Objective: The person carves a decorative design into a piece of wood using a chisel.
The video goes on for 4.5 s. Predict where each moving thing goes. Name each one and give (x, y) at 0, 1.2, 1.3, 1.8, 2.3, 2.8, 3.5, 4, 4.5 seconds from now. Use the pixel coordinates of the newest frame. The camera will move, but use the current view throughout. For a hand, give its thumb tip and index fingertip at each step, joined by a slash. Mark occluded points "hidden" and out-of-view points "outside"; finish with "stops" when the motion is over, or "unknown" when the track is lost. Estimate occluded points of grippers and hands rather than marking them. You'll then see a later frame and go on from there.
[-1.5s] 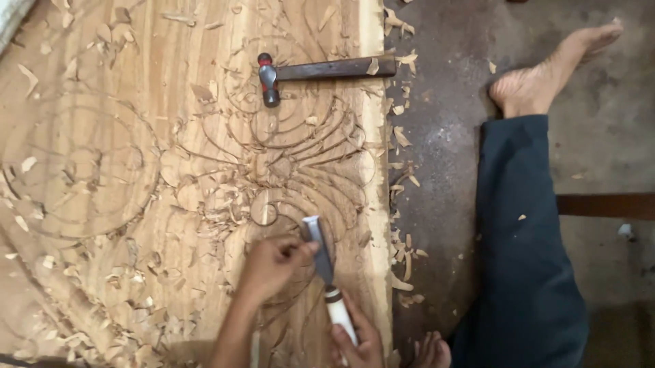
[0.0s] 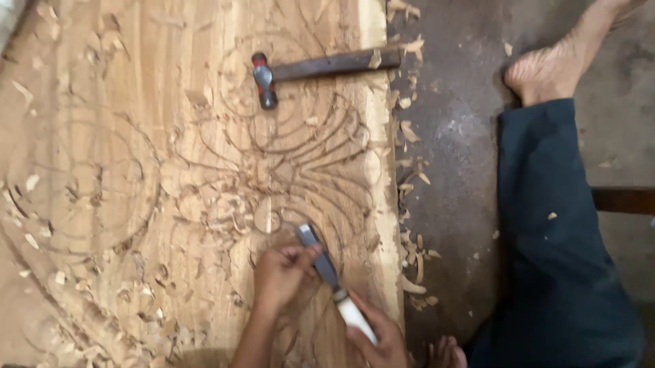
white-handled chisel: (337, 289) (337, 285) (341, 289) (336, 276) (335, 273) (341, 269) (328, 269) (335, 280) (337, 276)
left hand: (312, 242)/(317, 250) (316, 243)/(319, 251) (322, 251)/(320, 258) (312, 241)/(316, 253) (304, 234)/(311, 245) (314, 238)/(316, 253) (296, 238)/(303, 249) (308, 244)/(313, 244) (309, 241)/(314, 248)
right hand: (349, 326)/(349, 289) (351, 328)/(350, 294) (356, 332)/(355, 299) (349, 314)/(345, 282) (353, 311)/(346, 278) (361, 302)/(352, 270) (352, 305)/(339, 267) (347, 316)/(350, 283) (351, 312)/(348, 279)

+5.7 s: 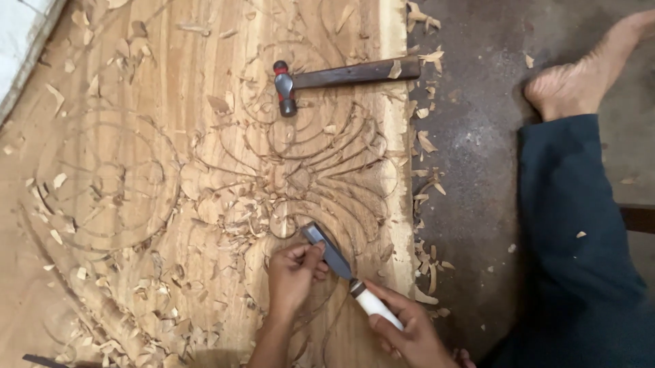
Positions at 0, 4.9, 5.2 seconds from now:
white-handled chisel: (353, 282) (265, 279) (267, 283)
left hand: (317, 247)/(324, 250) outside outside
right hand: (369, 322)/(364, 286) (304, 289)/(283, 270) (299, 299)/(281, 279)

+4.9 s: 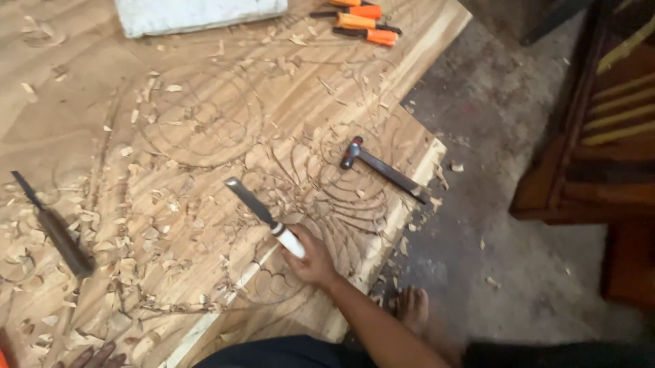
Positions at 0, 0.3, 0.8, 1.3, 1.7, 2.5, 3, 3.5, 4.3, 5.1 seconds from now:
white-handled chisel: (271, 223) (271, 226) (340, 213) (329, 284) (336, 311) (336, 307) (336, 300) (340, 299) (333, 282) (345, 293)
left hand: outside/(80, 344) outside/(123, 347) (168, 317)/(165, 288) (310, 233)/(302, 231) (322, 266)/(325, 267) (326, 260)/(322, 270) (325, 255)/(322, 263) (327, 253)/(325, 262) (310, 239)/(313, 246) (326, 255)/(323, 261)
right hand: (288, 250)/(288, 226) (280, 254)/(281, 231) (335, 244)/(339, 221) (331, 307)/(332, 283) (348, 332)/(334, 307) (351, 320)/(336, 302) (351, 313)/(336, 296) (355, 309)/(338, 293) (346, 292)/(331, 273) (360, 296)/(339, 283)

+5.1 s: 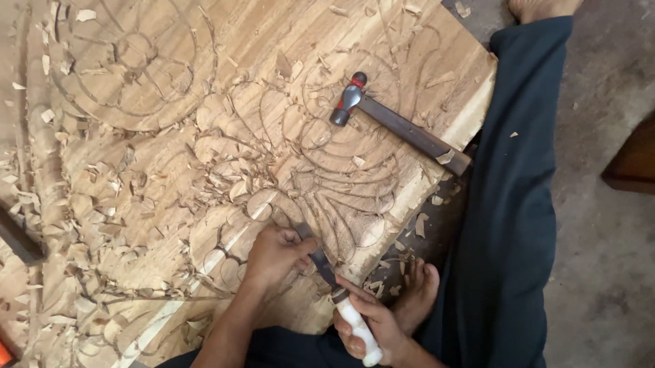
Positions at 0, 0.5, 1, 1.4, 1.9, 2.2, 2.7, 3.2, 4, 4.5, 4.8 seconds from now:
white-handled chisel: (337, 289) (341, 293) (338, 285) (320, 285) (345, 293) (333, 275) (325, 289) (319, 297) (320, 281) (341, 264) (314, 302)
left hand: (316, 242)/(313, 248) (324, 257)/(319, 259) (316, 241)/(310, 250) (289, 240)/(290, 243) (323, 248)/(320, 252) (314, 233)/(314, 235) (306, 265)/(319, 270) (304, 265)/(320, 274) (304, 257)/(321, 268) (308, 264)/(323, 265) (308, 265)/(298, 262)
right hand: (355, 294)/(334, 272) (362, 300)/(340, 280) (358, 290)/(336, 271) (340, 296)/(318, 271) (364, 297)/(342, 276) (353, 283)/(331, 258) (330, 306)/(333, 270) (324, 307)/(325, 276) (328, 300)/(329, 267) (336, 290)/(342, 250) (315, 332)/(322, 291)

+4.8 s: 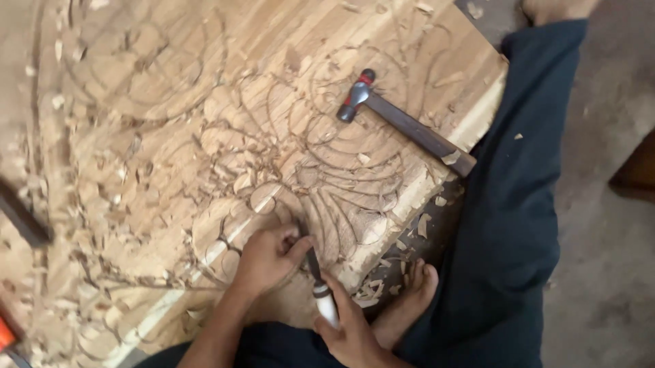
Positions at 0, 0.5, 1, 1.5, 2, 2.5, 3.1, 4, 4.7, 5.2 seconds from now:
white-handled chisel: (319, 283) (323, 281) (323, 280) (325, 269) (309, 253) (318, 282) (319, 284) (316, 267) (325, 271) (280, 217)
left hand: (315, 246)/(305, 243) (310, 237)/(301, 247) (310, 234)/(300, 246) (308, 226)/(304, 236) (277, 212)/(279, 219) (317, 238)/(311, 244) (315, 240)/(310, 242) (306, 225)/(302, 237) (314, 227)/(308, 238) (245, 184)/(249, 190)
right hand: (319, 314)/(327, 273) (322, 312)/(326, 273) (323, 311)/(327, 271) (325, 300)/(326, 260) (314, 284)/(316, 241) (314, 315)/(323, 276) (314, 317)/(322, 277) (316, 301)/(321, 260) (323, 307)/(329, 267) (295, 257)/(290, 214)

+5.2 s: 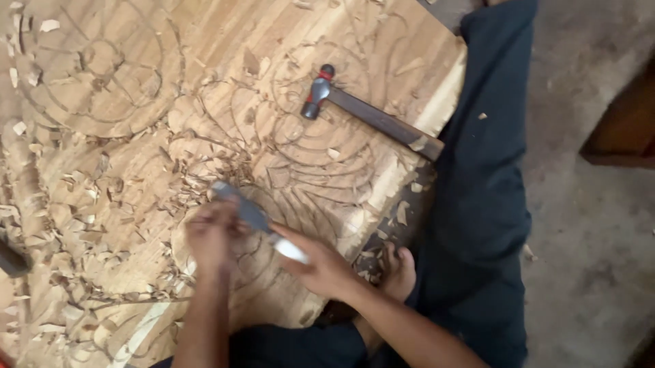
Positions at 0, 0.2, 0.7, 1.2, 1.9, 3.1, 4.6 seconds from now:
white-handled chisel: (268, 231) (290, 268) (323, 277) (321, 269) (321, 272) (329, 263) (330, 261)
left hand: (231, 203)/(236, 209) (259, 233)/(261, 243) (306, 240)/(301, 251) (298, 231)/(297, 239) (303, 235)/(300, 245) (308, 230)/(300, 243) (304, 227)/(301, 238)
right hand: (286, 267)/(277, 227) (303, 306)/(301, 267) (340, 302)/(334, 274) (338, 292)/(330, 265) (340, 302)/(333, 274) (351, 286)/(340, 263) (353, 281)/(340, 259)

